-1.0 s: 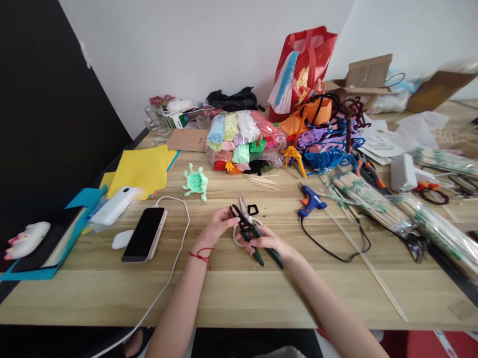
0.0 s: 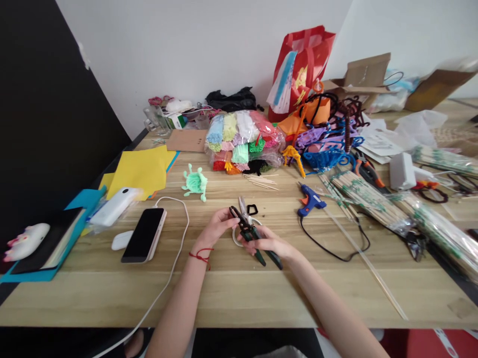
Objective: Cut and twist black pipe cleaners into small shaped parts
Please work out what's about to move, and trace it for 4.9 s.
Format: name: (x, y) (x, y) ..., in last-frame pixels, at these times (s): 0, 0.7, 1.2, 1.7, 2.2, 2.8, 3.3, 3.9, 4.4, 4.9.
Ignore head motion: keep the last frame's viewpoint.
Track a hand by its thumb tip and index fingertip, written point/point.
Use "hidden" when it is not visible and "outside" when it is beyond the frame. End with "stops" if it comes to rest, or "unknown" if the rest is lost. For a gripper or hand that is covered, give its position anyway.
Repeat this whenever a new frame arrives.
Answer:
green-handled cutting pliers: (247, 230) (274, 208) (281, 204) stops
bent black pipe cleaner piece: (232, 212) (231, 210) (224, 207) (234, 212) (245, 219) (249, 216) stops
short straight black pipe cleaner piece: hidden (225, 222) (224, 217) (224, 211) stops
left hand: (241, 221)/(240, 220) (236, 212)/(236, 207) (225, 205)/(227, 205) (218, 203)/(219, 199) (245, 213)/(242, 211) (256, 236)/(254, 208) (251, 227)/(243, 203) (248, 221)/(242, 209) (248, 221)/(242, 211) (247, 220)/(241, 213)
right hand: (249, 248)/(239, 241) (269, 221)/(262, 205) (275, 215)/(284, 196) (273, 211)/(281, 198) (245, 229)/(246, 224) (255, 221)/(255, 216) (256, 221)/(253, 208) (256, 221)/(254, 216) (256, 222)/(256, 218) (257, 222)/(256, 221)

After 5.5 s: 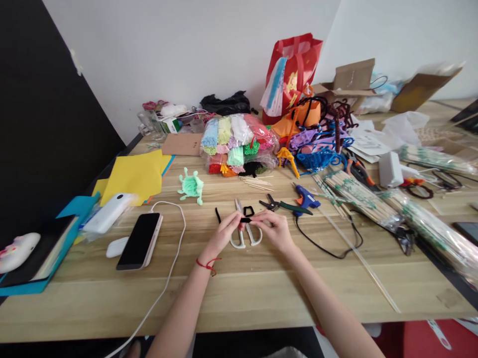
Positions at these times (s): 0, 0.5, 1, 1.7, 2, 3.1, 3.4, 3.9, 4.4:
left hand: (240, 216)/(244, 227) (242, 219)/(240, 231) (245, 224)/(242, 233) (243, 221)/(247, 229) (244, 220)/(245, 230) (246, 222)/(247, 223) (245, 222)/(248, 223) (245, 222)/(246, 228) (241, 216)/(240, 224)

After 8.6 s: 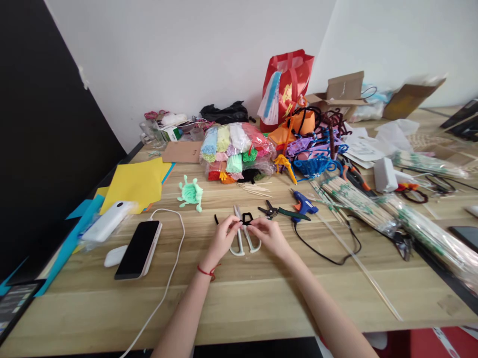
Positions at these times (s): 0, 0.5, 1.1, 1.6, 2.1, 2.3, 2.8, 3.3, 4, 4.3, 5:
green-handled cutting pliers: (275, 212) (275, 212) (275, 212) (275, 212) (275, 212) (275, 212) (274, 212) (274, 209) (253, 223) (247, 229) (248, 225)
bent black pipe cleaner piece: (246, 223) (246, 221) (246, 226) (246, 227) (244, 227) (243, 229) (238, 223) (237, 216) (234, 214) (233, 215) (237, 215)
left hand: (241, 225)/(242, 227) (246, 228)/(243, 233) (245, 226)/(245, 236) (245, 228)/(244, 235) (242, 225)/(240, 233) (243, 225)/(246, 233) (236, 218)/(239, 227) (236, 219)/(239, 220) (232, 215)/(234, 218) (231, 215)/(232, 221) (240, 220)/(239, 228)
right hand: (249, 229)/(248, 227) (253, 224)/(251, 223) (252, 225)/(250, 224) (248, 229)/(247, 228) (248, 230)/(246, 230) (249, 230)/(247, 230) (264, 223)/(277, 206) (274, 210)/(270, 203) (259, 238)/(246, 229) (258, 245)/(242, 241) (257, 243)/(245, 235)

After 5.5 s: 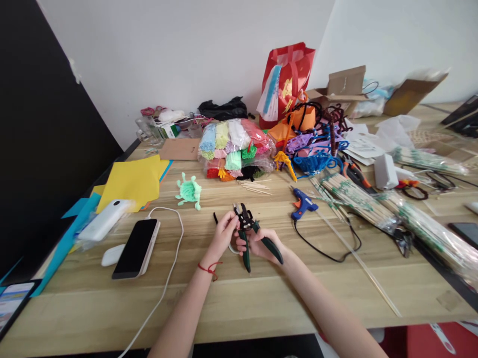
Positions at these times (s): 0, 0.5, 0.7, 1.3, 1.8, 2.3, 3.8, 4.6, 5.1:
green-handled cutting pliers: (248, 224) (246, 226) (247, 226) (248, 226) (248, 226) (248, 225) (244, 232) stops
bent black pipe cleaner piece: (237, 213) (236, 212) (236, 212) (237, 213) (237, 212) (237, 213) (231, 218) (229, 222) (229, 222)
left hand: (239, 218)/(237, 226) (238, 216)/(236, 226) (238, 215)/(236, 226) (240, 218)/(238, 227) (241, 219)/(238, 227) (241, 218)/(237, 227) (239, 223)/(238, 222) (237, 228)/(237, 226) (233, 225)/(238, 227)
right hand: (256, 240)/(243, 233) (251, 238)/(241, 239) (249, 239)/(241, 239) (251, 237)/(242, 239) (251, 238)/(242, 239) (251, 237)/(242, 238) (251, 248)/(236, 242) (254, 251)/(238, 245) (256, 252)/(238, 245)

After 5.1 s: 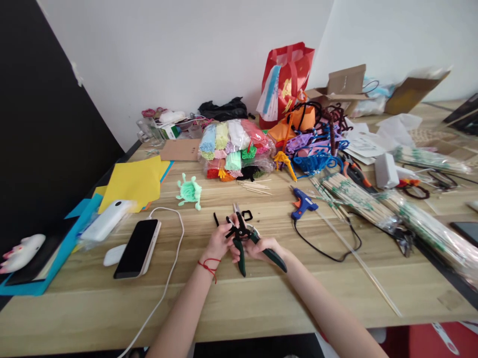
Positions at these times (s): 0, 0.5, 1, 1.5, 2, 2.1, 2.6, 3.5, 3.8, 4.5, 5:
green-handled cutting pliers: (242, 233) (244, 231) (243, 231) (244, 233) (245, 233) (245, 233) (246, 229) (272, 214) (274, 211) stops
bent black pipe cleaner piece: (229, 222) (232, 218) (232, 218) (231, 217) (231, 216) (231, 216) (235, 214) (233, 212) (229, 214) (227, 215) (244, 220)
square black pipe cleaner loop: (247, 215) (247, 215) (247, 215) (247, 215) (247, 215) (247, 215) (247, 215) (247, 215) (247, 215) (255, 223) (249, 222)
left hand: (233, 225)/(238, 227) (240, 228)/(239, 224) (239, 227)/(238, 224) (240, 226)/(240, 225) (240, 225)/(239, 223) (239, 225)/(239, 223) (240, 223)/(240, 222) (232, 215)/(233, 212) (231, 217)/(231, 213) (229, 215)/(230, 214) (246, 226)/(245, 226)
right hand: (256, 252)/(237, 244) (254, 251)/(238, 242) (251, 253)/(234, 237) (244, 255)/(235, 243) (245, 254)/(236, 243) (245, 253)/(236, 243) (252, 247)/(239, 240) (265, 221)/(272, 203) (262, 221)/(253, 211) (259, 220)/(253, 221) (252, 222)/(248, 221)

